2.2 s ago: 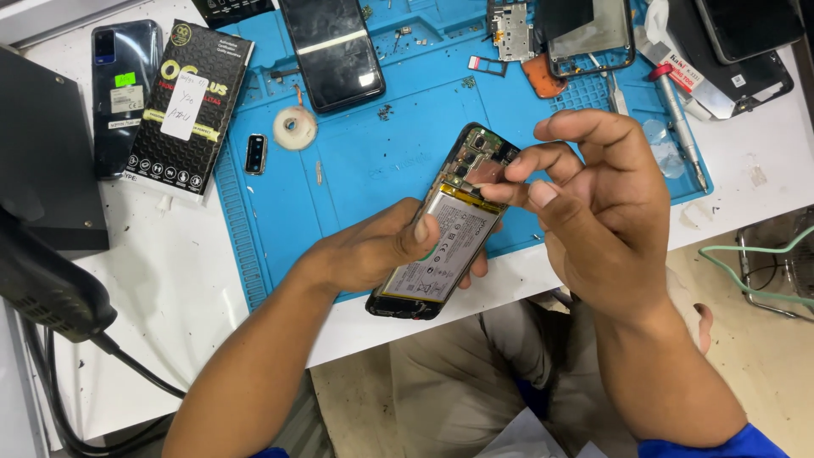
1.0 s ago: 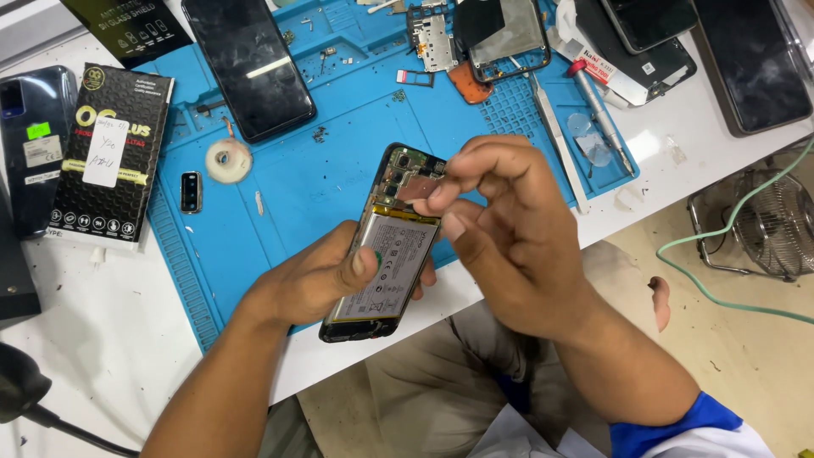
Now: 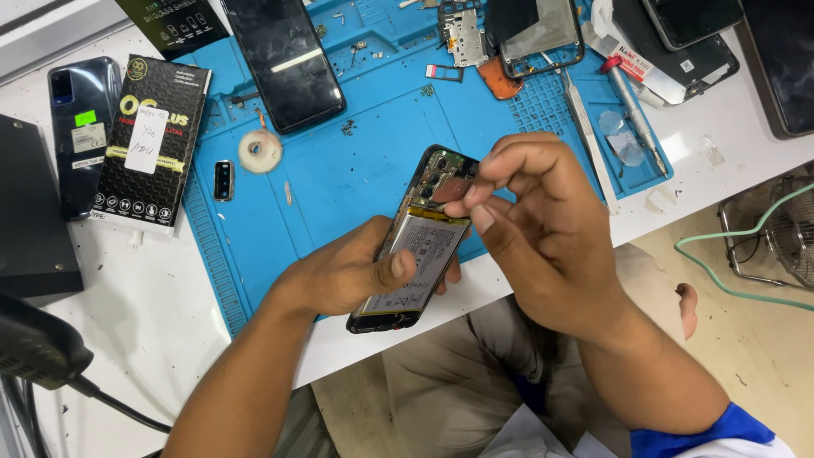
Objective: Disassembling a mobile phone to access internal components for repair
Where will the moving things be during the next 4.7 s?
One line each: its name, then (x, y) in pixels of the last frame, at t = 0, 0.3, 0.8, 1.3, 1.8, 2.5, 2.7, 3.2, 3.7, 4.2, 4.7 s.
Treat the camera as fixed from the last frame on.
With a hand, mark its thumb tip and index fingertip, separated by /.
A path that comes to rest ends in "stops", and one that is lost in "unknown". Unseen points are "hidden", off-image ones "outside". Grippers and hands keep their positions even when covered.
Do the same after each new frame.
opened black smartphone: (415, 240) (418, 237) (413, 230) (409, 226) (402, 196) (398, 194) (399, 194) (397, 201) stops
silver phone battery with yellow edges: (412, 262) (413, 258) (408, 252) (404, 248) (406, 218) (400, 214) (402, 214) (403, 215) (412, 213) stops
left hand: (408, 262)/(455, 270) (397, 251)/(454, 267) (394, 238)/(453, 246) (383, 231)/(450, 231) (347, 189)/(430, 172) (342, 194)/(440, 161) (344, 197)/(441, 159) (344, 217)/(433, 159) (398, 240)/(457, 204) (390, 221)/(434, 155) (400, 227)/(436, 159)
right hand: (479, 205)/(486, 174) (475, 220)/(478, 195) (471, 218)/(457, 201) (457, 226)/(441, 202) (398, 247)/(404, 206) (398, 242)/(391, 234) (400, 255)/(401, 229) (398, 248)/(405, 229) (399, 255)/(429, 281) (398, 249)/(424, 273) (406, 255)/(434, 273)

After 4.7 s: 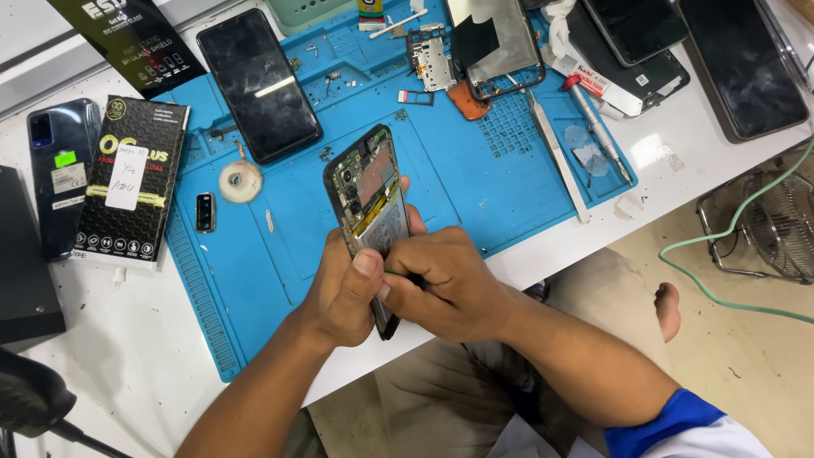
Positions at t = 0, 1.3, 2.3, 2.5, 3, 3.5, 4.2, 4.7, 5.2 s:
opened black smartphone: (373, 225) (390, 219) (382, 224) (383, 222) (376, 221) (330, 207) (347, 207) (353, 212) (348, 205)
silver phone battery with yellow edges: (385, 235) (395, 225) (389, 229) (390, 228) (400, 242) (422, 209) (441, 205) (450, 207) (443, 196)
left hand: (371, 253)/(406, 182) (388, 242)/(440, 248) (377, 217)/(393, 275) (377, 220)/(393, 286) (356, 209)/(399, 250) (312, 197)/(379, 205) (325, 215)/(388, 199) (328, 220)/(400, 219) (316, 192)/(387, 186)
right hand: (381, 278)/(410, 293) (378, 259)/(402, 301) (376, 256)/(400, 292) (375, 261)/(402, 298) (392, 255)/(427, 296) (457, 206)/(490, 230) (398, 210)/(437, 168) (427, 200)/(471, 162) (426, 215)/(470, 143)

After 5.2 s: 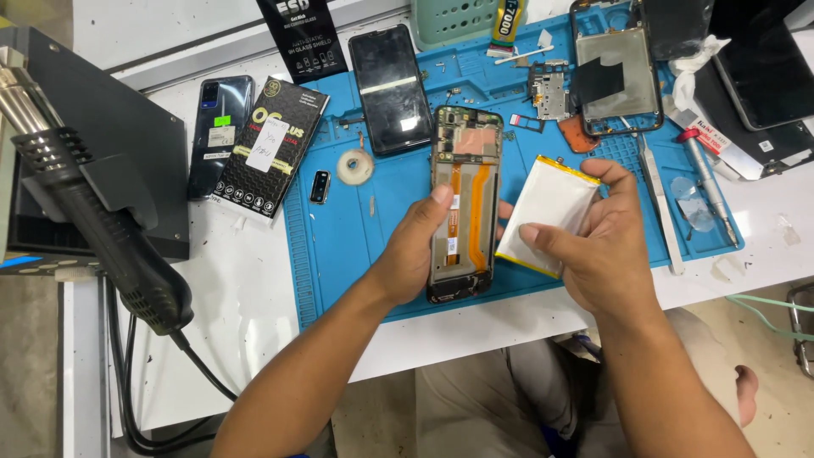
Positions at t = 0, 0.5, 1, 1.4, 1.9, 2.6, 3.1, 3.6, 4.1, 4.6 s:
opened black smartphone: (463, 205) (465, 206) (476, 211) (475, 217) (470, 208) (462, 204) (469, 213) (467, 218) (458, 208) (454, 196)
silver phone battery with yellow edges: (547, 216) (553, 204) (556, 205) (566, 203) (561, 211) (547, 226) (551, 227) (548, 235) (544, 232) outside
left hand: (443, 187)/(498, 196) (451, 190)/(502, 195) (475, 208)/(511, 224) (467, 206)/(510, 212) (450, 192)/(508, 190) (443, 201)/(496, 191) (447, 211)/(502, 203) (438, 223)/(498, 198) (431, 199)/(486, 174) (433, 182)/(482, 158)
right hand: (528, 230)/(584, 174) (502, 226)/(545, 185) (511, 229)/(556, 184) (517, 226)/(568, 183) (509, 239)/(554, 185) (512, 206)/(533, 197) (523, 213)/(544, 202) (523, 215)/(542, 218) (531, 222)/(537, 212) outside

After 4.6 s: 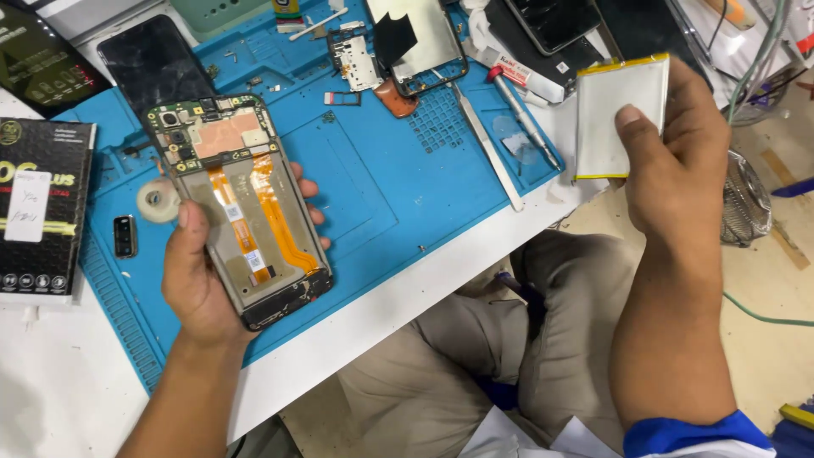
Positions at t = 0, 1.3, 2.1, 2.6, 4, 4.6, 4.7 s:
silver phone battery with yellow edges: (621, 118) (588, 140) (574, 151) hidden (541, 161) stops
left hand: (191, 209)/(270, 155) (176, 215)/(267, 164) (178, 209)/(273, 172) (160, 209)/(267, 166) (167, 217)/(273, 163) (189, 231)/(285, 180) (182, 232)/(288, 192)
right hand: (629, 113)/(644, 60) (593, 86)/(606, 136) (583, 68)/(601, 91) unknown

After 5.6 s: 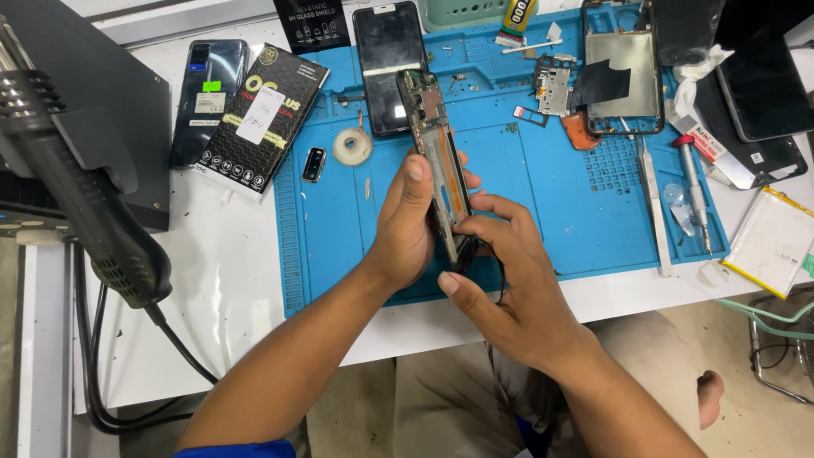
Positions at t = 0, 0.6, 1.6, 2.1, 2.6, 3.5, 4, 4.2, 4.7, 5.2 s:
opened black smartphone: (439, 165) (465, 153) (456, 158) (468, 150) (425, 187) (376, 167) (434, 208) (429, 198) (414, 202) (429, 206)
left hand: (412, 163)/(461, 154) (479, 211)/(475, 141) (486, 213)/(466, 156) (460, 178)/(449, 146) (310, 136)/(419, 92) (235, 185)/(382, 100) (360, 201)/(467, 170) (364, 191)/(469, 152) (363, 194)/(469, 155) (378, 199)/(474, 158)
right hand: (447, 279)/(455, 232) (493, 246)/(492, 216) (511, 235)/(496, 216) (536, 223)/(509, 207) (512, 214)/(455, 203) (648, 221)/(627, 220) (682, 202)/(676, 185) (641, 177)/(633, 165) (559, 147)/(601, 158) (565, 149)/(596, 139)

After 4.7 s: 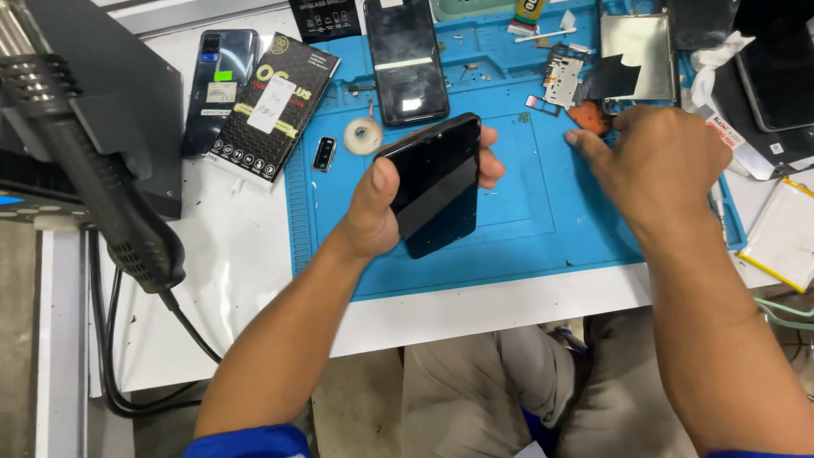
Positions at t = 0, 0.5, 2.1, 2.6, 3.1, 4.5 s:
opened black smartphone: (432, 183) (447, 187) (459, 172) (408, 189) (383, 197) (460, 181)
orange pry tool with thin metal blade: (588, 117) (590, 118) (596, 145) (610, 148) (601, 149) (587, 152)
left hand: (383, 172)/(487, 137) (399, 176)/(491, 141) (415, 159)/(483, 133) unknown
right hand: (573, 135)/(616, 147) (580, 137)/(612, 128) (600, 160)/(611, 165) (613, 175)/(611, 173) (603, 176)/(602, 175) (589, 171)/(593, 166)

